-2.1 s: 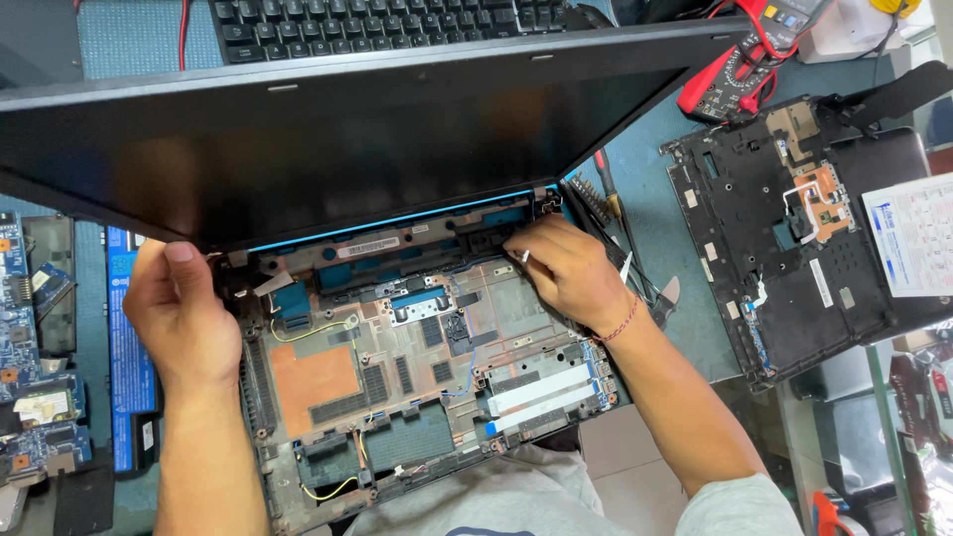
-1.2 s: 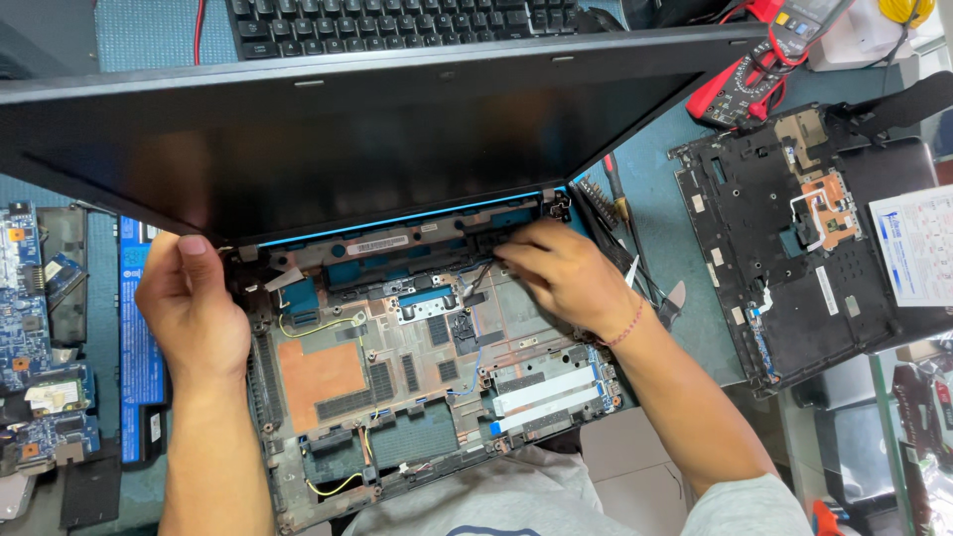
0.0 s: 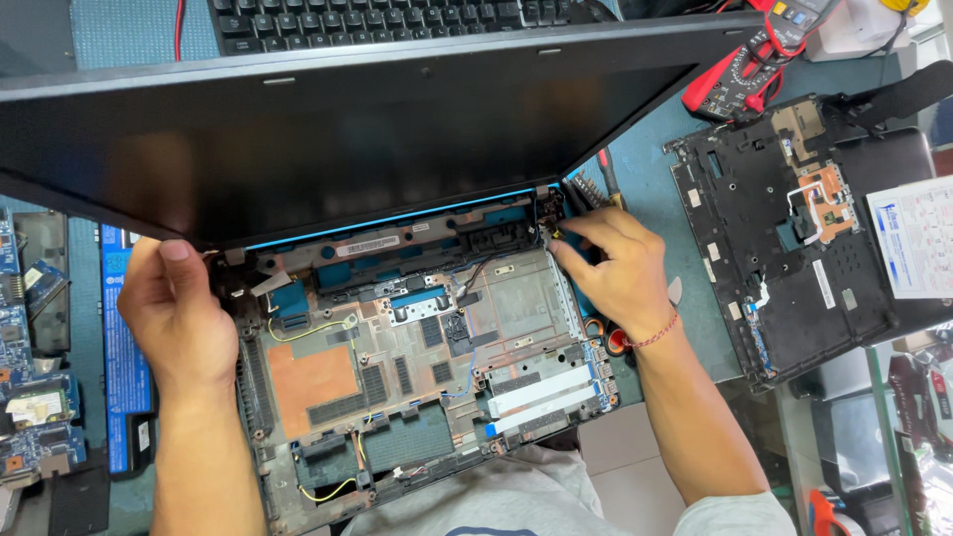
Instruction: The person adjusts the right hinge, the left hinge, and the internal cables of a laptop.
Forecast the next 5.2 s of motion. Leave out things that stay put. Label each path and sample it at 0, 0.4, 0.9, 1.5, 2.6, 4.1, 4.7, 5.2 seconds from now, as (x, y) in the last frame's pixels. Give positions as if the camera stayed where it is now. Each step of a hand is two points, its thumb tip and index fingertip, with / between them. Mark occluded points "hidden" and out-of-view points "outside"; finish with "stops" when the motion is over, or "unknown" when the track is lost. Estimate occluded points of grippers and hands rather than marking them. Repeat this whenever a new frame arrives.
thin black power jack cable: (503, 250) (503, 251) (503, 251) (502, 253) (502, 256) (498, 253) (480, 265) (480, 265)
left hand: (170, 246)/(191, 291) (173, 246)/(195, 292) (174, 248)/(195, 290) (171, 247)/(196, 287) (175, 244)/(195, 290) (173, 246)/(196, 289) (168, 246)/(190, 285) (171, 238)/(205, 248)
right hand: (554, 238)/(563, 232) (573, 224)/(564, 223) (570, 223)/(566, 218) (564, 219)/(553, 223) (560, 218)/(565, 212) (546, 238)/(537, 233) (445, 414)/(437, 401) (450, 395)/(454, 393)

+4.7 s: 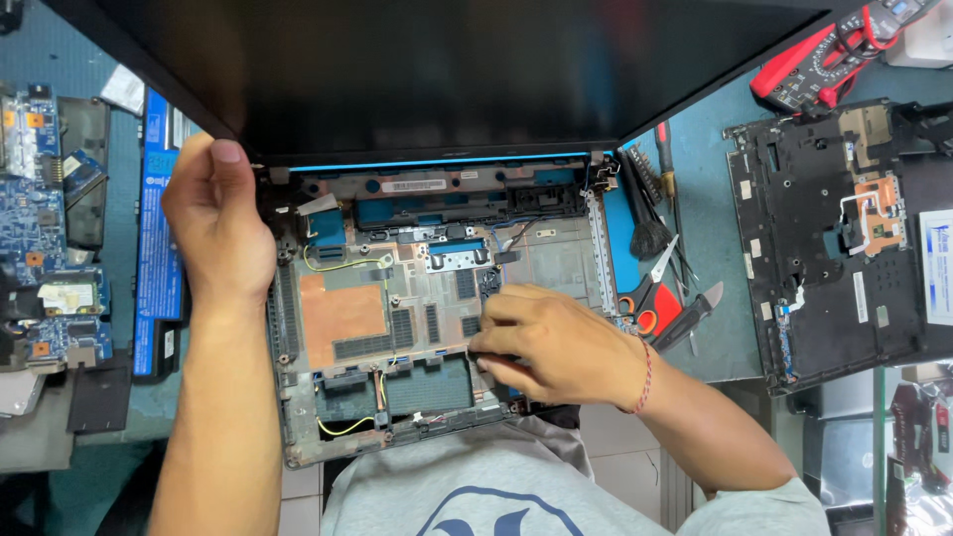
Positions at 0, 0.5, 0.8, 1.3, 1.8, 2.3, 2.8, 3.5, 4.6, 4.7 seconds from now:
opened laptop chassis with attached screen: (444, 216) (439, 217) (428, 216) (432, 216) (432, 213) (432, 213) (435, 213) (434, 211) (429, 210) (425, 211)
left hand: (222, 147)/(235, 196) (222, 141)/(252, 160) (219, 136)/(250, 134) (218, 131)/(251, 120) (231, 162)/(211, 117) (350, 480)/(326, 387) (349, 440)/(329, 367) (304, 444)/(322, 383) (264, 219)/(247, 197) (263, 220)/(242, 192)
right hand: (478, 364)/(471, 351) (480, 348)/(484, 347) (482, 347)/(489, 347) (494, 347)/(500, 349) (517, 412)/(475, 369) (499, 420)/(474, 365) (495, 424)/(470, 366) (492, 431)/(469, 366) (484, 445)/(465, 370) (483, 447)/(462, 369)

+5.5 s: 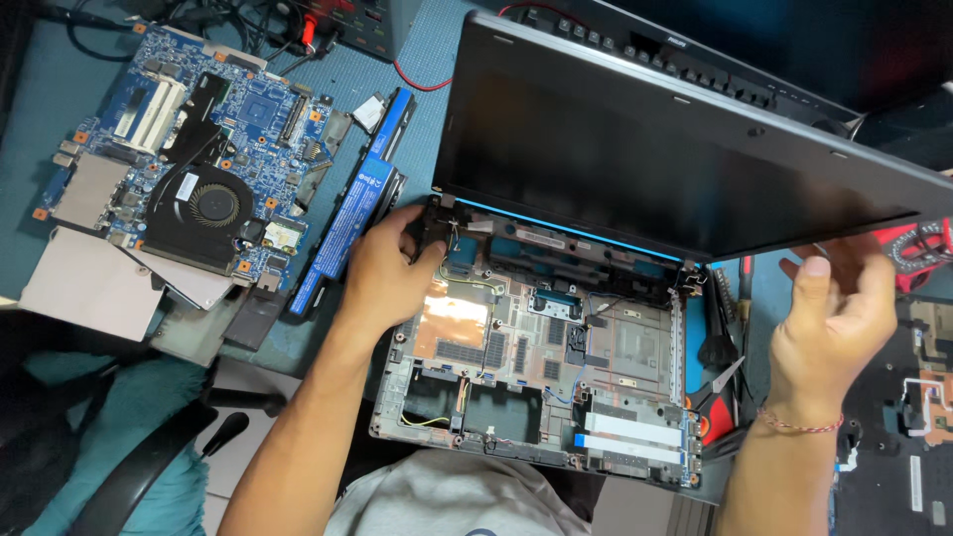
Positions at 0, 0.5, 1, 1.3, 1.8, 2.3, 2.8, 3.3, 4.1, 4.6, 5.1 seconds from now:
opened laptop chassis with attached screen: (558, 264) (565, 264) (562, 292) (563, 301) (567, 301) (553, 307) (595, 309) (584, 311) (604, 304) (595, 304) (581, 305)
thin black power jack cable: (627, 299) (627, 299) (627, 299) (627, 299) (627, 299) (627, 299) (627, 299) (654, 333) stops
left hand: (438, 244)/(429, 210) (439, 246)/(420, 201) (433, 276)/(421, 236) (428, 281)/(416, 243) (430, 285)/(413, 244) (431, 241)/(400, 199) (396, 195)/(401, 176) (398, 175)/(383, 217) (433, 173)/(434, 148) (413, 181)/(406, 187) (401, 191)/(394, 186)
right hand: (821, 258)/(840, 230) (818, 220)/(805, 232) (811, 216)/(805, 249) (797, 222)/(793, 247) (778, 252)/(785, 230) (739, 282)/(734, 292) (740, 299)/(734, 295) (703, 323)/(705, 326) (687, 333)/(685, 327) (698, 322)/(703, 318) (692, 318)/(707, 339)

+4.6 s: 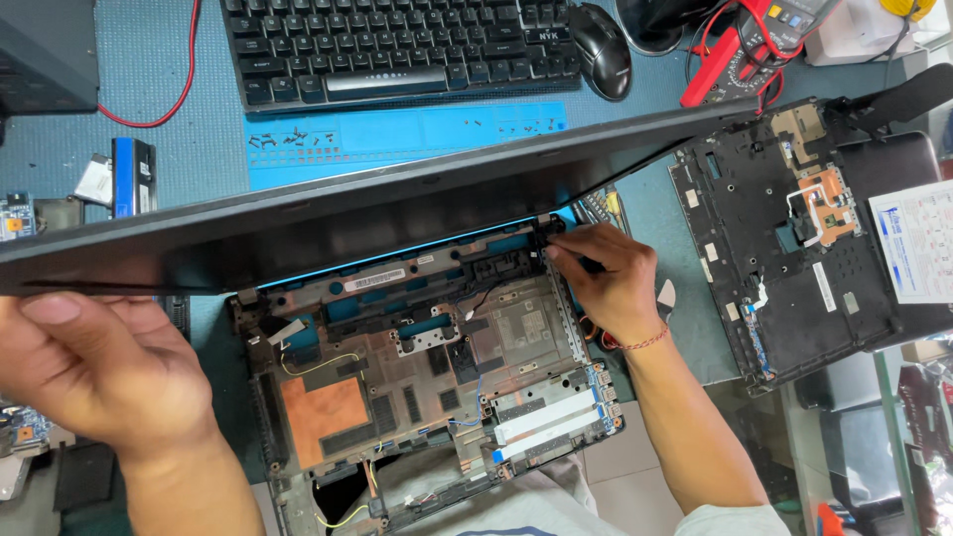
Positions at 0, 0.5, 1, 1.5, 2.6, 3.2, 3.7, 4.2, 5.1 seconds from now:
opened laptop chassis with attached screen: (407, 301) (403, 302) (412, 311) (421, 319) (479, 333) (467, 332) (452, 337) (449, 339) (442, 335)
left hand: (36, 307)/(75, 299) (54, 315)/(92, 290) (60, 295)/(18, 249) (690, 167)/(713, 132) (676, 65)/(662, 98) (649, 61)/(656, 110) (631, 89)/(655, 136) (644, 104)/(664, 160) (643, 117)/(666, 155)
right hand: (552, 248)/(553, 242) (545, 246)/(567, 261) (544, 251)/(558, 252) (556, 250)/(561, 250) (555, 250)/(548, 248) (555, 253)/(557, 251) (577, 259)/(574, 257) (546, 306)/(552, 298) (576, 256)/(585, 251)

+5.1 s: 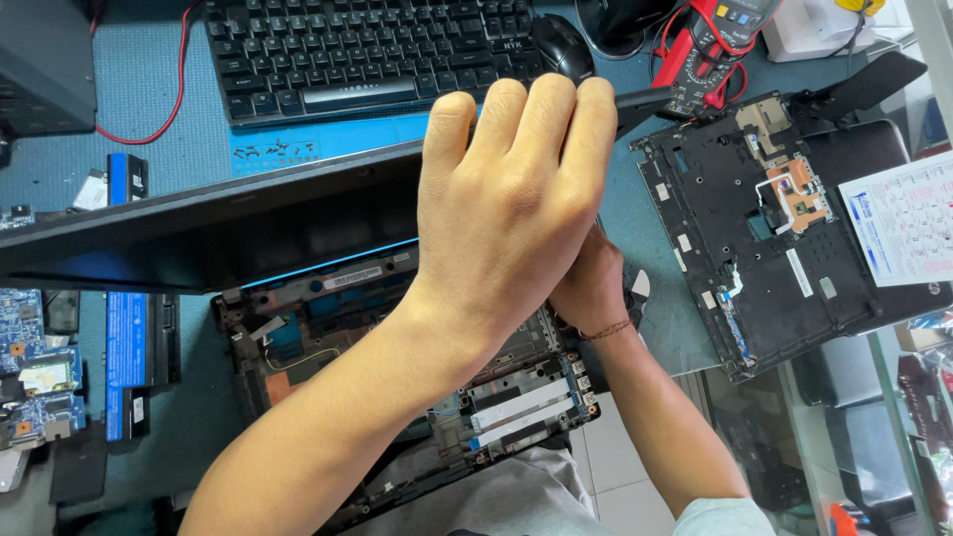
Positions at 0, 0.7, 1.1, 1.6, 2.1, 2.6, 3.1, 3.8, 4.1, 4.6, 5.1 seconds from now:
opened laptop chassis with attached screen: (384, 298) (370, 299) (362, 301) (369, 298) (359, 291) (358, 288) (366, 301) (386, 291) (389, 289) (385, 288) (377, 295)
left hand: (546, 94)/(575, 129) (492, 42)/(541, 82) (503, 40)/(538, 71) (497, 41)/(543, 84) (541, 77)/(564, 111) (551, 114)/(566, 154) (560, 108)/(570, 131) (570, 108)/(585, 129) (575, 102)/(586, 121) (569, 90)/(587, 89) (555, 83)/(575, 89)
right hand: (550, 250)/(560, 245) (549, 250)/(540, 245) (524, 241)/(518, 225) (519, 243)/(519, 229) (532, 251)/(556, 254) (534, 238)/(545, 235) (543, 230)/(547, 220) (541, 276)/(558, 289) (559, 268)/(552, 284) (556, 263)/(564, 277) (560, 232)/(552, 216)

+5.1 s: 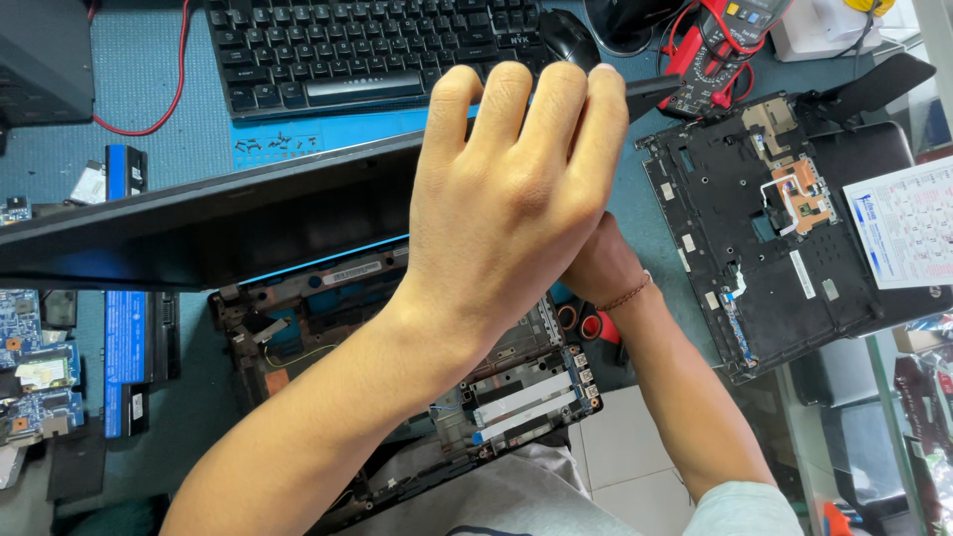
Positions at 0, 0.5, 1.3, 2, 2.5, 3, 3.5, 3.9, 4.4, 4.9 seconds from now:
left hand: (572, 80)/(591, 86) (574, 78)/(593, 85) (587, 80)/(599, 85) (576, 84)/(586, 86) (573, 85)/(583, 99) (575, 92)/(590, 110) (600, 87)/(603, 100) (596, 95)/(604, 96) (590, 101)/(598, 108) (584, 95)/(599, 97)
right hand: (563, 230)/(555, 215) (573, 206)/(539, 163) (548, 267)/(551, 269) (537, 227)/(530, 223) (547, 191)/(514, 185) (561, 214)/(544, 206) (531, 265)/(543, 254) (546, 256)/(563, 278) (548, 253)/(539, 244) (540, 255)/(554, 248)

